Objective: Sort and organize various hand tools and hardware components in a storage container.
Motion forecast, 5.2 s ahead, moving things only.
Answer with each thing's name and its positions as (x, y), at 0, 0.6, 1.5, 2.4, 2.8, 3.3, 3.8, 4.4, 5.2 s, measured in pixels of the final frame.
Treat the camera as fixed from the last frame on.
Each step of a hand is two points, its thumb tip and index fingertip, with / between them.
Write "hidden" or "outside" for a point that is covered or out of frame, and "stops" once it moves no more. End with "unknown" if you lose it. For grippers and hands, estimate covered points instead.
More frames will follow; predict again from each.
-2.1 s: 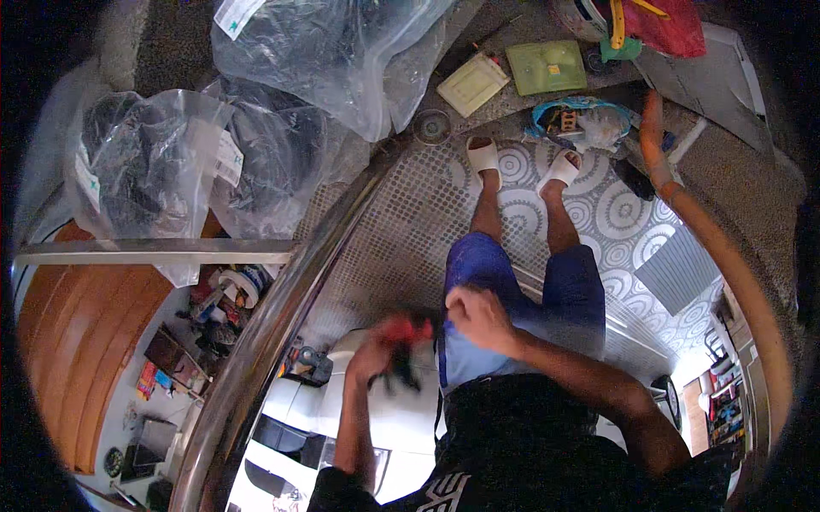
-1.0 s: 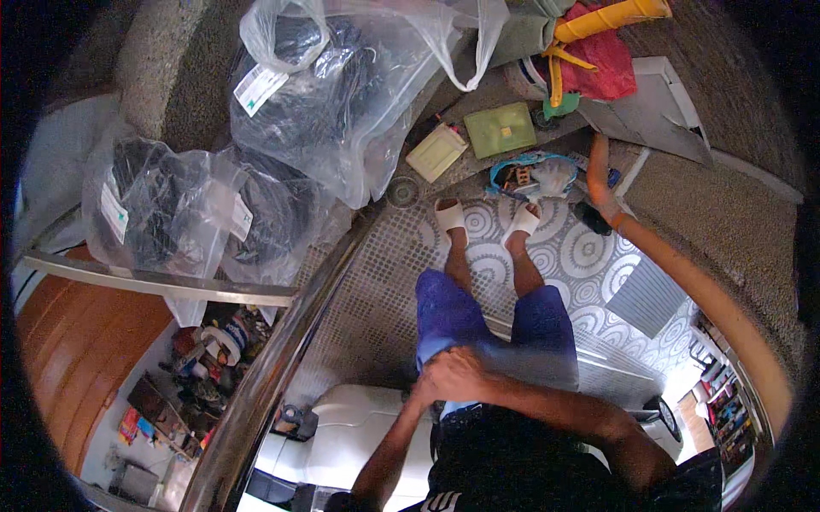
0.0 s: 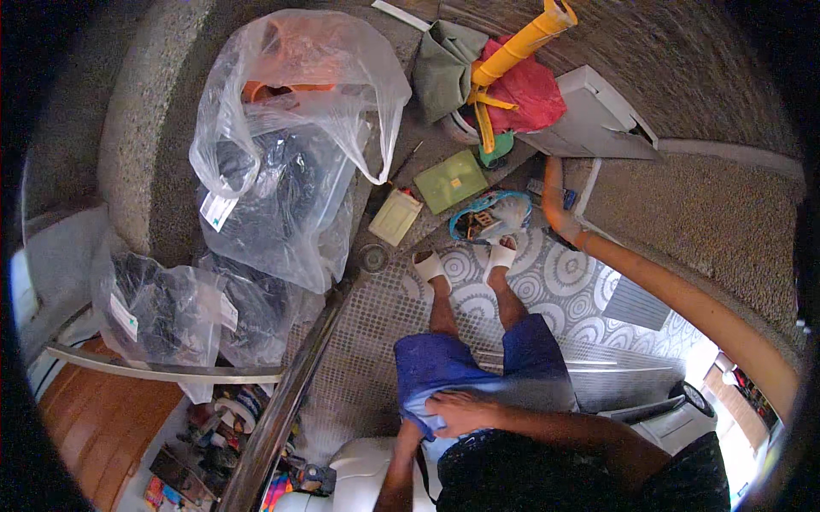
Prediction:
cream plastic tool case: (396, 216) (396, 216) (429, 234) (495, 231) stops
green plastic case: (451, 180) (451, 180) (451, 180) (451, 180) (447, 184) (447, 191) (512, 209) (488, 220) (487, 221)
blue-rimmed plastic tool bag: (491, 218) (491, 218) (491, 218) (471, 229) (478, 220) (470, 229) (486, 215) (481, 217) (482, 228)
left hand: (438, 423)/(442, 407) (418, 268)/(393, 244) (443, 253)/(409, 232) (485, 262)/(483, 255) (492, 255)/(489, 247) (488, 229)/(486, 226) (503, 241)/(497, 237) (509, 246)/(503, 240) (492, 268)/(492, 263)
right hand: (437, 430)/(437, 413) (467, 306)/(473, 299) (438, 248)/(445, 209) (480, 216)/(481, 203) (462, 183)/(474, 160) (465, 201)/(466, 175) (533, 221)/(531, 199) (502, 229)/(493, 213) (495, 209)/(490, 200)

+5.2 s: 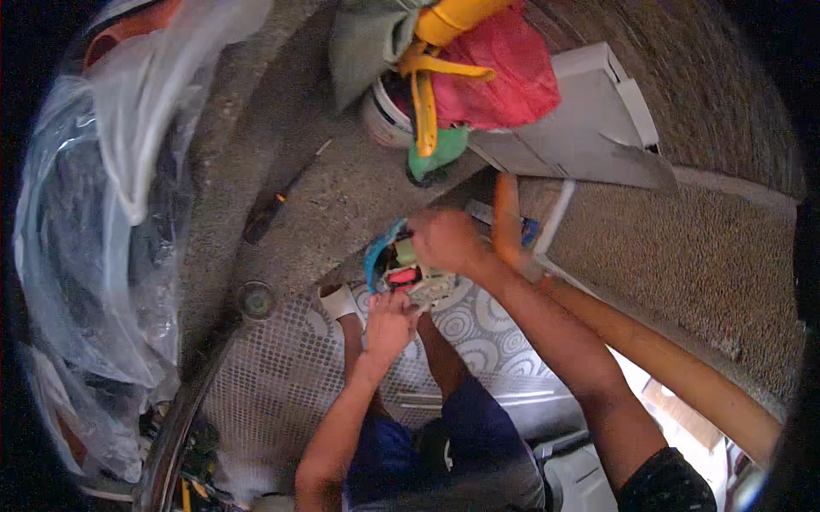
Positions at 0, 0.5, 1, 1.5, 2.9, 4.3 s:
black and orange screwdriver: (281, 197) (281, 197) (281, 197) (281, 197) (281, 197) (516, 208)
black round container: (422, 174) (422, 174) (418, 170) (391, 265) (383, 254) (383, 254)
black tape roll: hidden hidden (459, 158) (443, 259) hidden hidden
blue-rimmed plastic tool bag: (407, 265) (439, 247) (439, 247) (439, 247) (406, 263) (429, 268)
left hand: (418, 318)/(418, 311) (436, 197)/(416, 167) (419, 190)/(401, 158) (410, 279)/(378, 244) (412, 309)/(410, 314) (407, 255)/(415, 241)
right hand: (428, 238)/(422, 225) (455, 166)/(459, 145) (456, 171)/(461, 162) (461, 243)/(437, 236) (445, 279)/(442, 266) (499, 207)/(523, 172)

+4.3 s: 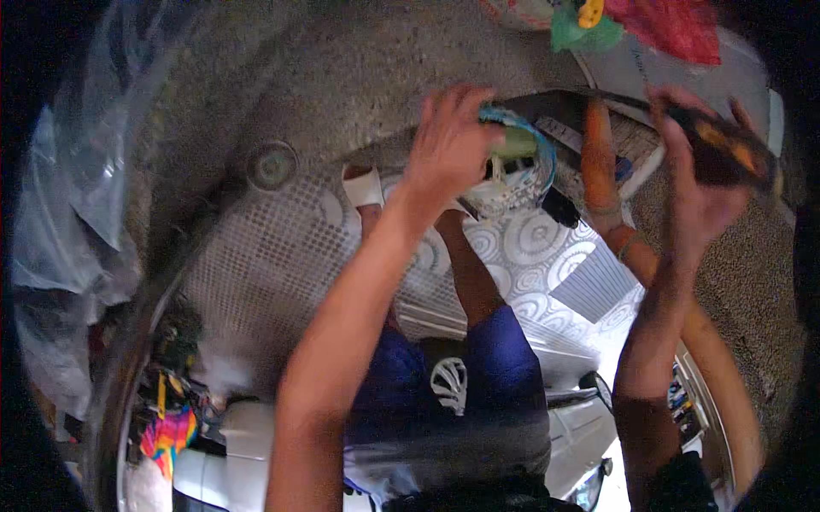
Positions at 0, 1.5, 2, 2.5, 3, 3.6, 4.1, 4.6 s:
green plastic case: (515, 143) (515, 143) (515, 143) (515, 143) (515, 143) (515, 143) (515, 143) (502, 159)
black and orange screwdriver: (685, 124) (580, 157) (576, 156) (640, 180) (591, 163) (605, 163) (386, 263) (402, 162)
blue-rimmed plastic tool bag: (507, 164) (493, 155) (491, 152) (491, 159) (498, 161) stops
left hand: (483, 140)/(499, 126) (503, 170)/(510, 140) (498, 184)/(505, 168) (451, 134)/(442, 114) (465, 99)/(449, 90) (456, 94)/(447, 102) (413, 254)/(418, 229) (446, 169)/(428, 167)
right hand: (664, 113)/(696, 91) (581, 172)/(596, 151) (580, 162)/(591, 140) (674, 191)/(667, 166) (632, 194)/(627, 149) (673, 193)/(659, 154) (511, 205)/(501, 175) (534, 180)/(526, 158)

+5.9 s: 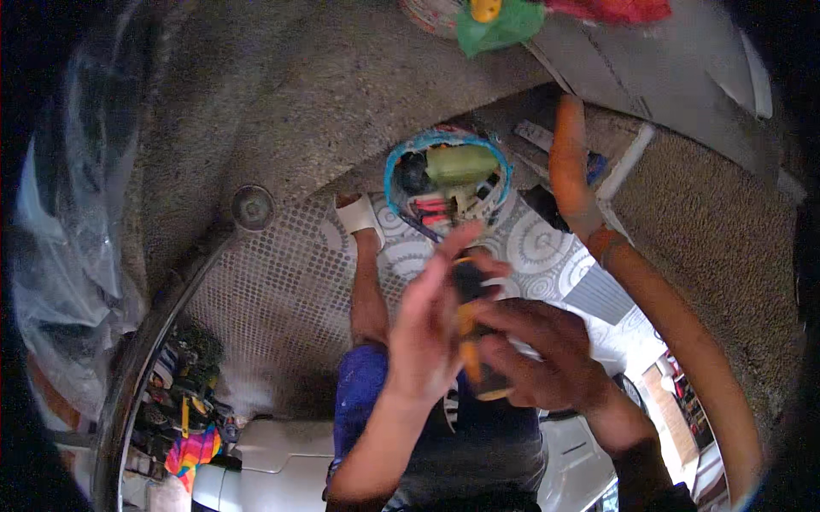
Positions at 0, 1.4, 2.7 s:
black and orange screwdriver: (471, 307) (446, 154) hidden
left hand: (427, 255)/(467, 223) (334, 247)/(339, 230) (438, 145)/(441, 125)
right hand: (489, 361)/(473, 336) (429, 272)/(433, 259) (438, 223)/(438, 226)

